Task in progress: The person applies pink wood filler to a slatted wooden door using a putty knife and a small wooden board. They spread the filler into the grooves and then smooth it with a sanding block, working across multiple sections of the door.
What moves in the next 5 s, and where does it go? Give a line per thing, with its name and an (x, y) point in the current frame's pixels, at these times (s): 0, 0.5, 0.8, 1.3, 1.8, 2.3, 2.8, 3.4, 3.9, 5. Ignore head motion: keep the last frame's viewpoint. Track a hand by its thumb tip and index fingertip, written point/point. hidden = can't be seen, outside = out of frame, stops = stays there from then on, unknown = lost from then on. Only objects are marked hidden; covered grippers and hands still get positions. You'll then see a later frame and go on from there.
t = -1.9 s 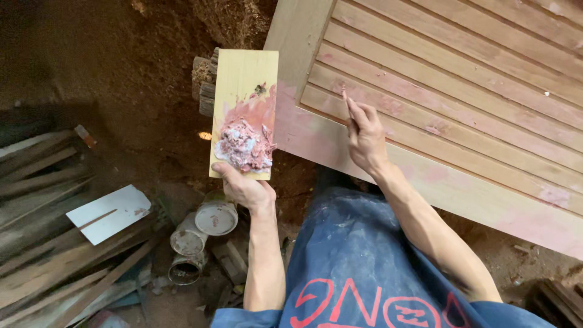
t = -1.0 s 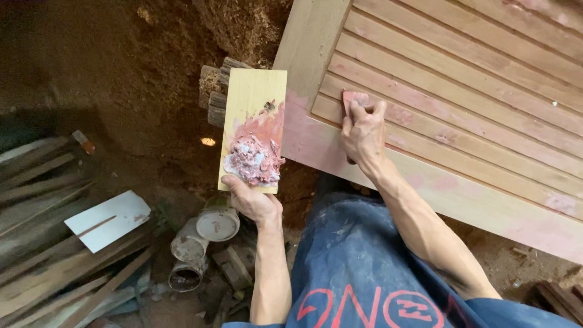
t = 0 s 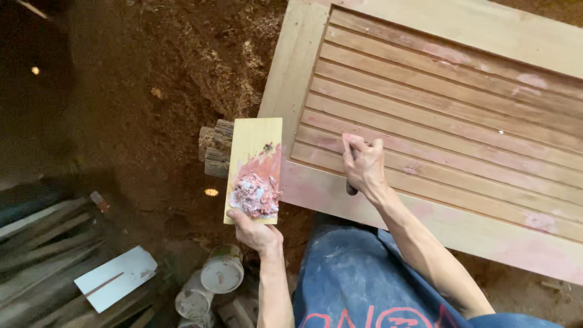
small wooden board with pink filler: (255, 170) (271, 168) (240, 190) (226, 215) (222, 219) (219, 212) (189, 208) (456, 129) outside outside
putty knife: (353, 154) (344, 147) (373, 160) (298, 164) (280, 152) (269, 194) (309, 216) (483, 223) outside (539, 249)
left hand: (228, 210)/(239, 196) (243, 207)/(249, 189) (222, 238)/(228, 217) (217, 264)/(229, 246) (211, 265)/(223, 249) (205, 257)/(220, 241) (188, 236)/(200, 209) (433, 141)/(423, 123) outside outside/(559, 120)
right hand: (346, 147)/(346, 138) (342, 136)/(338, 132) (372, 154)/(365, 145) (304, 173)/(292, 163) (280, 155)/(276, 153) (275, 203)/(266, 195) (303, 216)/(305, 217) (491, 228)/(475, 216) outside (528, 251)/(532, 245)

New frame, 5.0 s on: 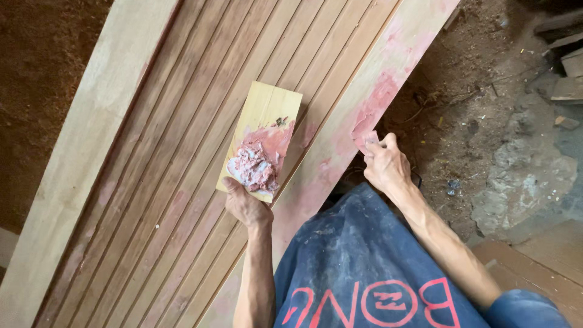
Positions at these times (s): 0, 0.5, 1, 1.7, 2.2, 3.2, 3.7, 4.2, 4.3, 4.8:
small wooden board with pink filler: (261, 141) (238, 158) (205, 207) (155, 254) (157, 249) (160, 254) (160, 252) (158, 254) (154, 252) (138, 286)
putty knife: (373, 149) (368, 155) (353, 166) (260, 155) (256, 152) (242, 180) (267, 147) (284, 131) (280, 137) (262, 202)
left hand: (225, 183)/(241, 168) (207, 209)/(217, 183) (180, 265)/(191, 231) (152, 310)/(166, 282) (152, 306)/(164, 277) (155, 309)/(168, 276) (153, 309)/(167, 277) (151, 313)/(165, 280) (152, 315)/(169, 281) outside/(162, 315)
right hand: (371, 163)/(369, 154) (367, 160)/(360, 147) (344, 164)/(342, 153) (261, 160)/(254, 150) (256, 158)/(252, 149) (237, 184)/(233, 174) (268, 151)/(259, 140) (273, 129)/(281, 123) (267, 135)/(276, 127) (254, 204)/(252, 194)

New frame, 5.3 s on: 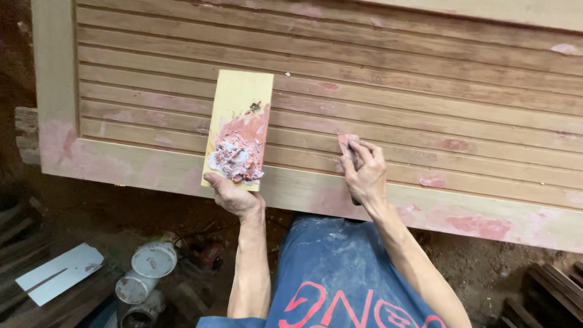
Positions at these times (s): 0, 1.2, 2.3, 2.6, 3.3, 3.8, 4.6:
small wooden board with pink filler: (238, 130) (217, 132) (282, 149) (373, 141) (437, 126) (438, 117) (492, 124)
putty knife: (351, 157) (378, 168) (409, 176) (483, 207) (564, 152) (565, 147) outside
left hand: (206, 175)/(216, 156) (189, 189)/(199, 167) (247, 189)/(255, 158) (336, 170)/(340, 142) (402, 150)/(400, 134) (408, 142)/(399, 127) (466, 148)/(449, 131)
right hand: (346, 157)/(353, 142) (370, 160)/(375, 159) (410, 180)/(406, 168) (483, 207)/(477, 197) (558, 156)/(567, 147) (559, 151)/(566, 141) outside

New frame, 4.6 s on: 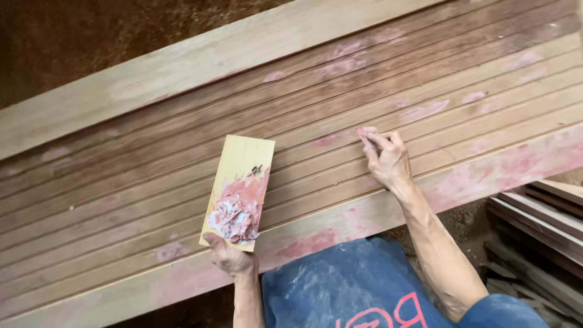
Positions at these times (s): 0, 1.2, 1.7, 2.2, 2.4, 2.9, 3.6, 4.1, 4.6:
small wooden board with pink filler: (239, 192) (274, 153) (266, 160) (267, 181) (322, 160) (458, 134) (468, 128) (539, 93) outside
putty knife: (372, 143) (366, 111) (330, 134) (369, 173) (445, 164) outside (549, 138) outside outside
left hand: (203, 237)/(215, 213) (240, 191)/(249, 173) (231, 199)/(243, 179) (233, 214)/(246, 187) (295, 193)/(296, 165) (450, 159)/(429, 142) (456, 134)/(439, 128) (509, 96)/(501, 98) outside/(574, 133)
right hand: (367, 146)/(366, 133) (361, 110)/(369, 97) (324, 128)/(322, 121) (364, 172)/(355, 169) (445, 157)/(428, 156) outside (553, 131)/(543, 137) outside outside

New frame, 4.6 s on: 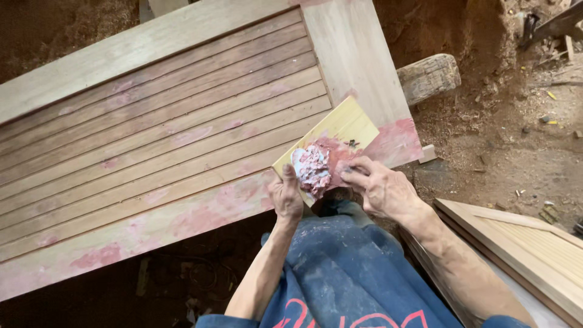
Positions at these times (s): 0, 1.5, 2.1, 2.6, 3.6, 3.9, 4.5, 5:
small wooden board with pink filler: (326, 150) (277, 164) (288, 162) (280, 125) (282, 99) (286, 95) (289, 98) (291, 94)
putty knife: (350, 170) (392, 142) (369, 158) (364, 102) (341, 5) (331, 22) outside outside
left hand: (286, 167)/(299, 178) (239, 190)/(251, 179) (252, 188)/(265, 178) (247, 163)/(260, 149) (270, 142)/(284, 148) (272, 137)/(286, 143) (277, 138)/(292, 144) (280, 134)/(295, 141)
right hand: (358, 187)/(343, 171) (390, 156)/(388, 145) (366, 157)/(367, 147) (364, 109)/(363, 96) (333, 2)/outside (325, 21)/(319, 13) outside outside

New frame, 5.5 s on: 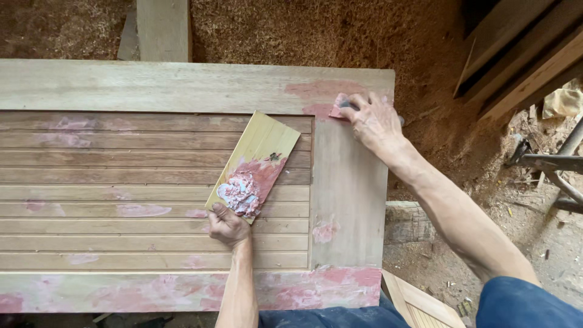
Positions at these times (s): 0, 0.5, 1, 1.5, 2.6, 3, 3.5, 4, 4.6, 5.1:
small wooden board with pink filler: (253, 167) (252, 170) (267, 170) (255, 174) (247, 173) (228, 164) (217, 195) (243, 250) (327, 205) (326, 207)
putty knife: (347, 108) (400, 124) (378, 162) (310, 125) (368, 97) (328, 132) (298, 170) (302, 261) (396, 209) (362, 155)
left hand: (215, 202)/(223, 204) (216, 205)/(226, 209) (229, 200)/(237, 202) (220, 209)/(230, 212) (210, 214)/(209, 216) (199, 203)/(209, 203) (193, 238)/(212, 224) (226, 289)/(242, 272) (302, 251)/(311, 235) (298, 255)/(310, 237)
right hand: (366, 123)/(346, 110) (415, 140)/(396, 125) (376, 157)/(370, 145) (309, 128)/(306, 123) (376, 107)/(362, 103) (330, 131)/(313, 123) (287, 183)/(288, 177) (285, 269)/(281, 252) (383, 214)/(375, 191) (347, 147)/(338, 148)

